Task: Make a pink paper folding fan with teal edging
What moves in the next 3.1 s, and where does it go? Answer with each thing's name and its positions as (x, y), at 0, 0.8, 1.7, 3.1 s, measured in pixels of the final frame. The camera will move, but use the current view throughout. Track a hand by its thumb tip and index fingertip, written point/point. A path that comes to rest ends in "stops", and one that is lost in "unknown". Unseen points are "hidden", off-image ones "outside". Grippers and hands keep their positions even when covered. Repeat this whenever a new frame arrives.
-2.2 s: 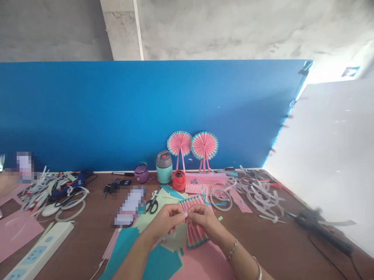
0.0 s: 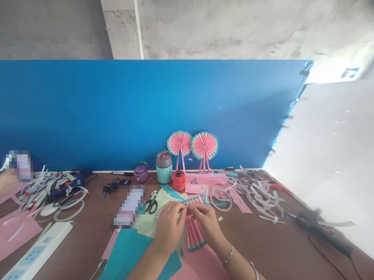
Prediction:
right hand: (188, 205)/(185, 210) (188, 207)/(184, 214) (189, 208)/(185, 216) (188, 209)/(184, 218)

